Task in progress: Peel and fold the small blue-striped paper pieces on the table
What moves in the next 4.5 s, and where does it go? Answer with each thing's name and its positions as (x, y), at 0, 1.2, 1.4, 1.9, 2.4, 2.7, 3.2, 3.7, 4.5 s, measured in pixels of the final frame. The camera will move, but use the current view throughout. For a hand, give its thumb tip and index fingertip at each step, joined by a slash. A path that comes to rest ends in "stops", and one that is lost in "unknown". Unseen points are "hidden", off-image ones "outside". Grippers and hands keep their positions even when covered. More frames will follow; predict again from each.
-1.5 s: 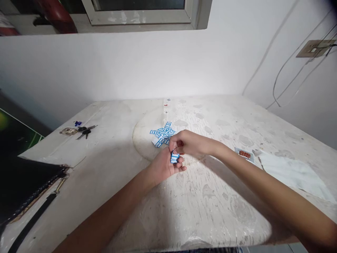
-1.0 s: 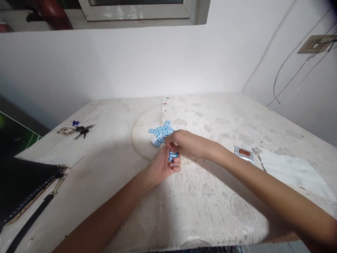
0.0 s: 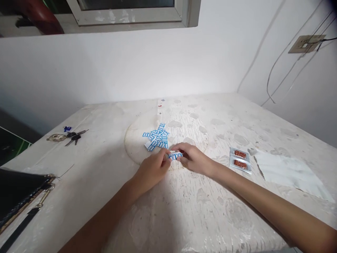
stack of blue-striped paper pieces: (175, 155) (176, 156) (176, 156) (176, 156) (175, 156) (175, 157) (155, 143) (146, 141) (169, 156)
left hand: (170, 159)/(171, 156) (173, 158)/(174, 158) (173, 158)/(175, 158) (170, 158)/(174, 156) (174, 159)/(172, 162) (173, 160)/(171, 161) (158, 146)/(158, 151) (153, 144)/(151, 145) (167, 149)/(171, 157)
right hand: (179, 158)/(171, 151) (181, 158)/(175, 157) (182, 158)/(176, 156) (182, 159)/(176, 158) (182, 159)/(175, 158) (180, 158)/(175, 159) (175, 142)/(170, 140) (166, 140)/(160, 135) (177, 151)/(169, 151)

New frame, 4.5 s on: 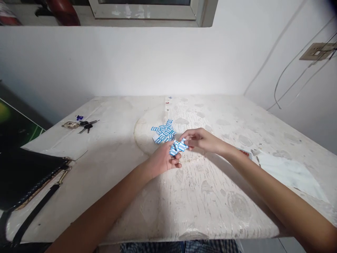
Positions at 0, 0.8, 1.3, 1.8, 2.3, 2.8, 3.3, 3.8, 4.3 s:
stack of blue-striped paper pieces: (178, 148) (180, 156) (179, 151) (178, 152) (178, 148) (180, 149) stops
left hand: (176, 141)/(180, 148) (178, 140)/(186, 154) (174, 139)/(185, 153) (179, 141)/(183, 153) (171, 145)/(174, 147) (175, 146)/(178, 148) (180, 150)/(178, 148) (177, 149)/(179, 146) (177, 149)/(178, 146)
right hand: (186, 143)/(179, 143) (186, 150)/(174, 154) (183, 143)/(181, 142) (182, 148)/(179, 142) (183, 146)/(178, 144) (189, 150)/(180, 149) (190, 151)/(181, 150) (188, 150)/(180, 149) (191, 150)/(183, 151)

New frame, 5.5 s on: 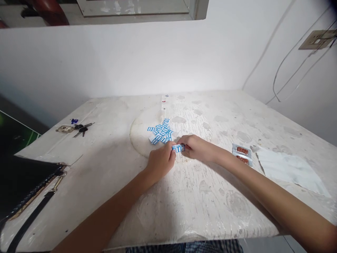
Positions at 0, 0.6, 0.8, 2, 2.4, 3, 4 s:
left hand: (173, 150)/(175, 146) (173, 150)/(175, 147) (173, 151)/(175, 147) (176, 150)/(175, 150) (178, 151)/(175, 153) (177, 152)/(175, 153) (176, 150)/(173, 149)
right hand: (187, 150)/(178, 151) (187, 150)/(178, 151) (187, 151)/(178, 151) (187, 150)/(181, 152) (187, 140)/(179, 139) (167, 139)/(164, 137) (173, 138)/(167, 134)

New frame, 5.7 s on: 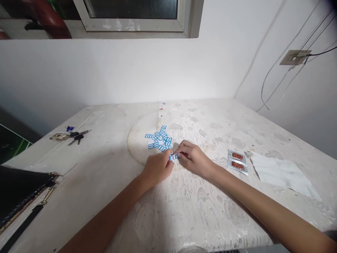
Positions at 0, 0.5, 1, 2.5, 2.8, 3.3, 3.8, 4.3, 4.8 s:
stack of blue-striped paper pieces: (173, 157) (176, 157) (176, 155) (202, 132) stops
left hand: (168, 160)/(172, 156) (169, 159)/(172, 155) (171, 158)/(173, 155) (172, 156)/(171, 148) (165, 149)/(166, 144) (154, 147)/(154, 139) (163, 148)/(161, 141) (160, 142)/(157, 141) (168, 149)/(165, 145)
right hand: (181, 155)/(172, 156) (184, 158)/(179, 159) (181, 158)/(173, 147) (203, 135)/(203, 132) (204, 130)/(205, 125) (168, 144)/(165, 133) (179, 148)/(181, 147) (178, 148)/(183, 147) (175, 151)/(172, 147)

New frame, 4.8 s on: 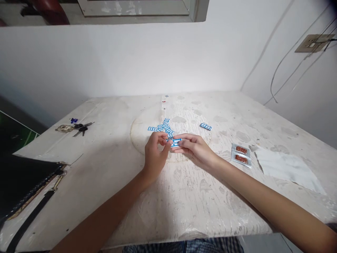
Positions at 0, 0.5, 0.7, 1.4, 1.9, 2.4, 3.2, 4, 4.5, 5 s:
stack of blue-striped paper pieces: (176, 143) (178, 148) (178, 147) (177, 148) (178, 150) (179, 151) (179, 152) (176, 148) stops
left hand: (171, 141)/(168, 137) (175, 150)/(176, 148) (175, 150)/(176, 149) (176, 149)/(175, 154) (175, 153)/(174, 157) (173, 153)/(174, 157) (173, 153)/(173, 157) (172, 151)/(171, 156) (172, 153)/(170, 156) (173, 149)/(171, 157)
right hand: (179, 143)/(175, 139) (182, 150)/(177, 147) (184, 149)/(177, 148) (182, 148)/(178, 150) (171, 140)/(171, 135) (173, 134)/(173, 132) (171, 132)/(169, 130) (183, 140)/(177, 134) (187, 149)/(180, 151) (184, 148)/(177, 143)

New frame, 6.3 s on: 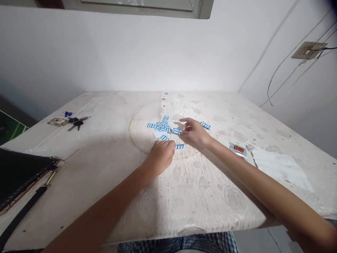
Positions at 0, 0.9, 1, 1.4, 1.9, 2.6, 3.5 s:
blue-striped paper piece: (166, 119) (166, 119) (166, 119) (166, 119) (166, 120) (166, 114) (159, 117)
right hand: (181, 133)/(179, 122) (184, 146)/(179, 139) (183, 146)/(178, 141) (183, 148)/(181, 148) (172, 122)/(165, 119) (168, 118)/(169, 118) (163, 120)/(162, 121)

